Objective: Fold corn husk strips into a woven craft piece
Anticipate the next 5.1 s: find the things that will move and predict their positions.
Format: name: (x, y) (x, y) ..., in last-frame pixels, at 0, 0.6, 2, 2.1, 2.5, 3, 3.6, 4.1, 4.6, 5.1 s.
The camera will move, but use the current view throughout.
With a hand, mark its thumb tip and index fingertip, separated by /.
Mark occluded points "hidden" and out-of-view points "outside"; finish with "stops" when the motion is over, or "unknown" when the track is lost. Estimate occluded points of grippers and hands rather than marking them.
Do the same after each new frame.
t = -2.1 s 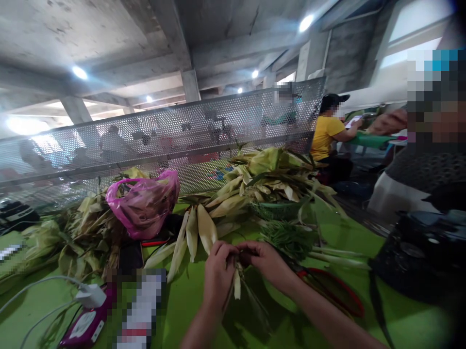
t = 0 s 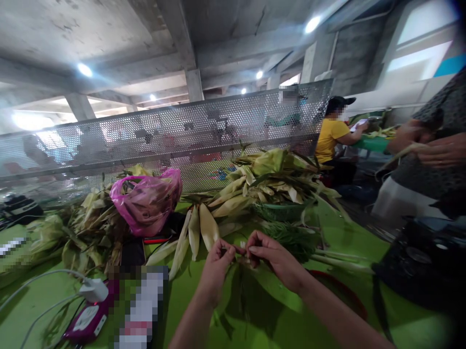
woven corn husk craft piece: (242, 258) (239, 259) (242, 268) (241, 267) (239, 264) (242, 264) (242, 261) (245, 265) (243, 261) (241, 258)
left hand: (235, 246)/(234, 252) (242, 254)/(236, 254) (242, 257)/(236, 257) (241, 256)/(236, 257) (241, 256)/(234, 254) (238, 262)/(240, 258) (237, 254)/(240, 253) (242, 256)/(240, 258) (235, 252)/(230, 255) (232, 247)/(230, 252)
right hand: (249, 249)/(252, 249) (246, 259)/(244, 257) (248, 253)/(245, 256) (247, 253)/(245, 256) (245, 257)/(242, 259) (248, 260)/(245, 262) (246, 255)/(242, 252) (248, 257)/(245, 256) (263, 259)/(260, 257) (253, 255)/(257, 253)

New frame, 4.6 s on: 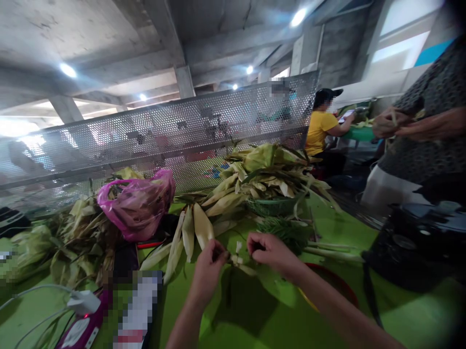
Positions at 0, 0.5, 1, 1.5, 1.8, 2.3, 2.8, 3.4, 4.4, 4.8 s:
woven corn husk craft piece: (237, 259) (233, 257) (238, 255) (237, 254) (233, 250) (233, 248) (232, 239) (235, 241) (230, 254) (234, 249)
left hand: (228, 250)/(224, 254) (225, 245)/(223, 251) (236, 251)/(235, 251) (239, 254)/(234, 252) (236, 250)/(231, 252) (237, 250)/(233, 251) (231, 245)/(230, 244) (237, 248)/(234, 242) (234, 254)/(236, 252) (236, 248)/(236, 250)
right hand: (255, 256)/(252, 254) (244, 253)/(248, 251) (231, 258)/(235, 246) (238, 242)/(239, 240) (235, 250)/(239, 241) (234, 250)/(238, 247) (237, 242)/(242, 240) (237, 243)/(243, 246) (234, 249)/(234, 250) (239, 240)/(241, 238)

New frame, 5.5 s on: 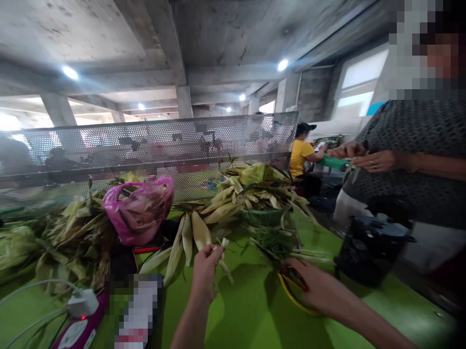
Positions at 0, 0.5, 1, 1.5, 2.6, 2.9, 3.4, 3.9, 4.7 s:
woven corn husk craft piece: (221, 248) (215, 247) (218, 246) (221, 248) (223, 249) (224, 245) (231, 251) (231, 251) (237, 259)
red and yellow scissors: (285, 272) (285, 285) (266, 288) (259, 275) (271, 269) (277, 280) (272, 280) (272, 267) (248, 246)
left hand: (225, 244)/(222, 251) (218, 242)/(217, 248) (218, 243)/(219, 248) (224, 246)/(224, 252) (226, 249)/(226, 251) (226, 245)/(225, 248) (235, 252)/(232, 254) (230, 247)/(232, 247) (244, 257)/(241, 261)
right hand: (306, 289)/(283, 263) (290, 292)/(275, 276) (262, 301)/(254, 279) (255, 288)/(251, 269) (264, 278)/(259, 265) (273, 292)/(262, 266) (262, 288)/(256, 275) (259, 269)/(258, 265) (237, 247)/(241, 233)

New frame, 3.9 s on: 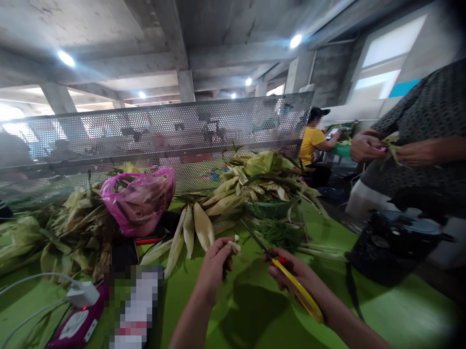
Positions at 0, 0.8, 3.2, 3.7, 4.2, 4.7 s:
woven corn husk craft piece: (234, 246) (241, 256) (214, 243) (206, 242) (246, 245) (242, 236)
red and yellow scissors: (280, 266) (252, 242) hidden (268, 282) (278, 276) (288, 270)
left hand: (233, 243)/(236, 242) (248, 254)/(244, 257) (213, 235)/(207, 240) (210, 233)/(207, 234) (240, 241)/(238, 234) (241, 237)/(236, 241)
right hand: (265, 267)/(264, 261) (241, 243)/(245, 228) unknown

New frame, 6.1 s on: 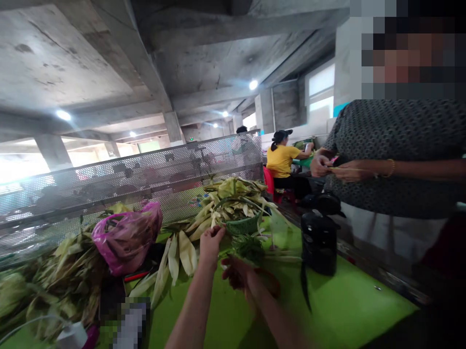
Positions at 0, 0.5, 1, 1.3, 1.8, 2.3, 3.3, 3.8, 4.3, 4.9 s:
woven corn husk craft piece: (215, 222) (224, 214) (206, 233) (209, 233) (215, 233) (216, 237) (199, 242) (208, 245) stops
left hand: (227, 228)/(225, 230) (236, 218)/(232, 220) (216, 238)/(215, 236) (216, 242)/(217, 239) (218, 245)/(219, 241) (219, 250)/(222, 244) (207, 252)/(210, 249) (212, 256)/(211, 255) (211, 257)/(211, 254) (209, 254)/(210, 258)
right hand: (230, 255)/(224, 266) (229, 263)/(220, 278) (239, 248)/(234, 250) (220, 252)/(223, 254) (225, 246)/(228, 253) (226, 250)/(230, 253) (211, 248)/(215, 247) (212, 255)/(215, 259) (210, 259)/(211, 257) (210, 256)/(211, 257)

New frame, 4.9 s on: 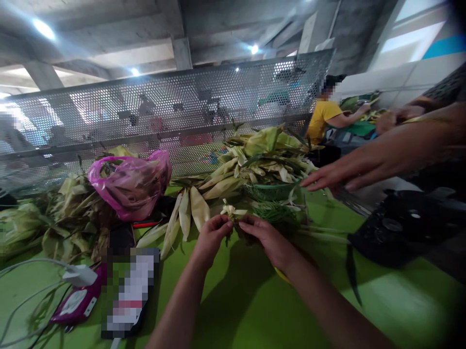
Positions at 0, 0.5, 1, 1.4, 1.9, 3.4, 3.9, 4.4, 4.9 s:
woven corn husk craft piece: (232, 213) (236, 213) (234, 211) (232, 211) (233, 214) (205, 236) (195, 235) (190, 219) (195, 207)
broad pale corn husk: (199, 209) (199, 209) (199, 209) (199, 209) (199, 209) (199, 209) (205, 202) (221, 216) (210, 218)
left hand: (237, 222)/(234, 225) (237, 222)/(233, 226) (235, 223)/(231, 226) (236, 222)/(231, 225) (235, 223)/(231, 225) (203, 240)/(205, 235) (190, 234)/(192, 233) (180, 218)/(182, 220) (184, 213)/(190, 213)
right hand: (238, 225)/(236, 224) (238, 226)/(238, 228) (237, 226)/(238, 229) (236, 226)/(237, 230) (235, 227)/(236, 232) (211, 213)/(211, 215) (210, 201)/(212, 199) (228, 211)/(230, 209) (198, 204)/(199, 210)

